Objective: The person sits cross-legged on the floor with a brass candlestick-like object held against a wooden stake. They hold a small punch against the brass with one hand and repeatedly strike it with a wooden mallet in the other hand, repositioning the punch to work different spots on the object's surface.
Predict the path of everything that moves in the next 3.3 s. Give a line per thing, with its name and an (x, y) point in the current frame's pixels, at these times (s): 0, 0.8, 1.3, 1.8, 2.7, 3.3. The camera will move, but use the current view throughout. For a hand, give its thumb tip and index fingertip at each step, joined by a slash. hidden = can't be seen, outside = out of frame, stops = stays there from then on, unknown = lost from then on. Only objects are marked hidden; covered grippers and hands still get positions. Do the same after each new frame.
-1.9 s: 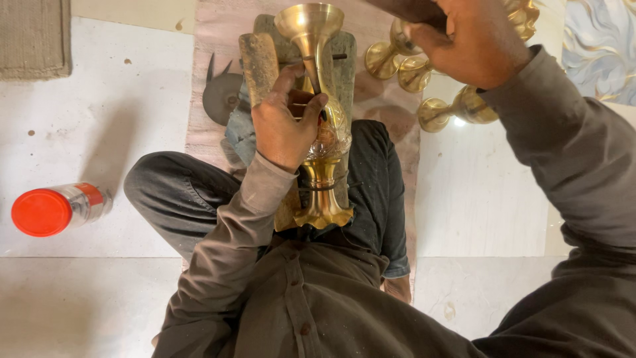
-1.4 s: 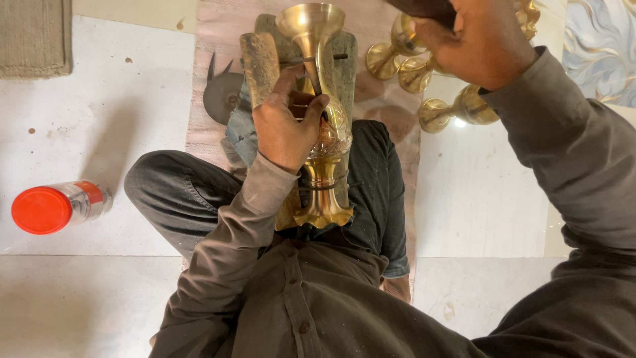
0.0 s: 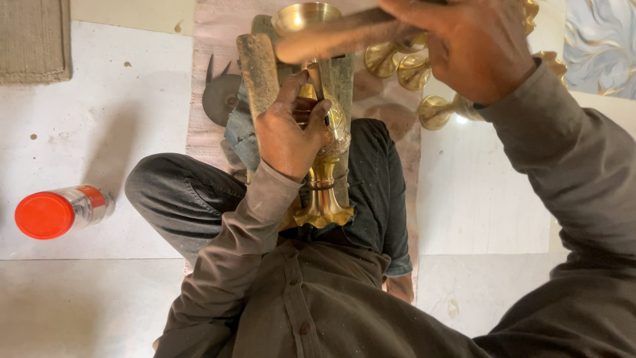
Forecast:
small metal punch: (318, 87) (319, 92) (320, 93) (322, 96) (310, 73) (310, 92)
wooden stick mallet: (358, 30) (400, 11) (354, 22) (371, 52) (392, 104) (389, 92)
left hand: (327, 103)/(309, 72) (326, 104)/(309, 73) (326, 107)/(311, 79) (329, 109)/(311, 78) (319, 74)/(305, 41) (312, 88)/(301, 66)
right hand: (437, 26)/(404, 9) (434, 28)/(410, 6) (433, 30)/(406, 3) (440, 42)/(408, 29) (422, 135)/(409, 96) (434, 110)/(415, 83)

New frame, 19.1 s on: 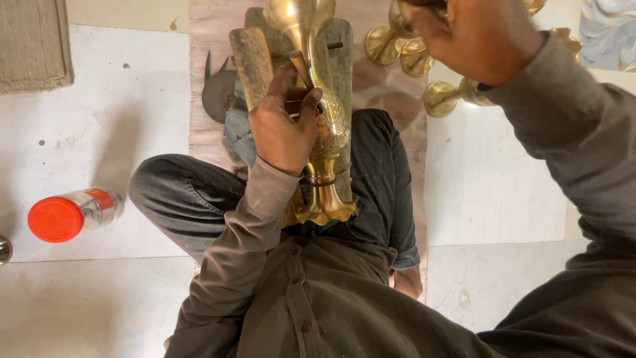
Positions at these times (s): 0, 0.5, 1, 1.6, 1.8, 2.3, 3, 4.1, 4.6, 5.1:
small metal punch: (307, 81) (310, 82) (309, 82) (219, 82) (175, 116) (205, 165) (255, 142) (339, 129) (333, 132) (339, 132)
wooden stick mallet: (427, 3) (435, 3) (414, 24) (393, 43) (386, 108) (383, 160) (406, 139) (384, 139) (387, 134) (427, 134)
left hand: (315, 91)/(295, 66) (316, 95)/(300, 68) (317, 95)/(302, 64) (240, 89)/(219, 69) (190, 119)/(169, 102) (214, 167)/(202, 155) (272, 145)/(263, 127) (329, 140)/(352, 116) (332, 143)/(347, 126) (330, 142)/(350, 122)

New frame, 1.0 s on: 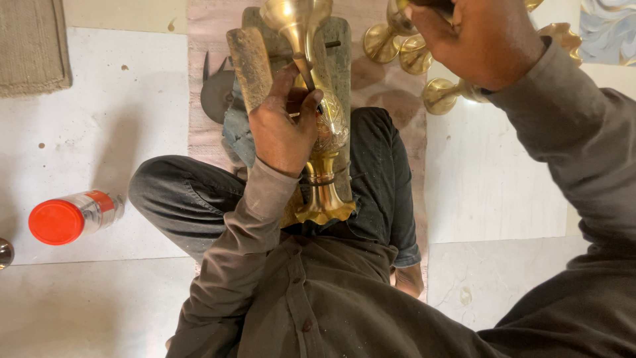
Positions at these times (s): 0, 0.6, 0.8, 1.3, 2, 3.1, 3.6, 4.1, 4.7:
small metal punch: (308, 82) (217, 83) (174, 117) (204, 166) (254, 143) (338, 128) stops
wooden stick mallet: (412, 21) (392, 41) (386, 106) (383, 158) (406, 137) (383, 137) (386, 132) (426, 132) (382, 128)
left hand: (316, 94)/(300, 63) (238, 89)/(217, 69) (189, 120)/(168, 103) (214, 168)/(202, 155) (271, 144)/(262, 127) (329, 139)/(351, 115) (331, 142)/(347, 125) (329, 141)/(350, 121) (331, 142)/(351, 121)

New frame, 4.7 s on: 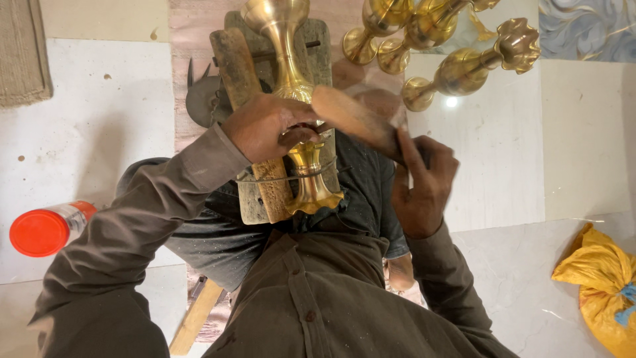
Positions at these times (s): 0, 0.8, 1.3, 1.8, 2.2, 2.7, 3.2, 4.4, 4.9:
small metal punch: (320, 128) (322, 129) (322, 127) (326, 127) (322, 126) (323, 124) (325, 116) stops
wooden stick mallet: (366, 124) (371, 124) (374, 124) (407, 131) (363, 119) (367, 118) (403, 100) (387, 101) (389, 98)
left hand: (317, 141)/(335, 119) (315, 141)/(333, 121) (317, 139)/(336, 120) (317, 139)/(337, 116) (315, 138)/(335, 113) (314, 139)/(333, 116) (305, 128)/(329, 102) (314, 137)/(333, 111) (314, 133)/(327, 106)
right hand: (401, 164)/(408, 128) (402, 162)/(416, 132) (398, 164)/(410, 135) (401, 162)/(427, 130) (396, 160)/(406, 126) (401, 161)/(416, 126) (397, 152)/(420, 113) (398, 145)/(420, 110) (394, 141)/(404, 101)

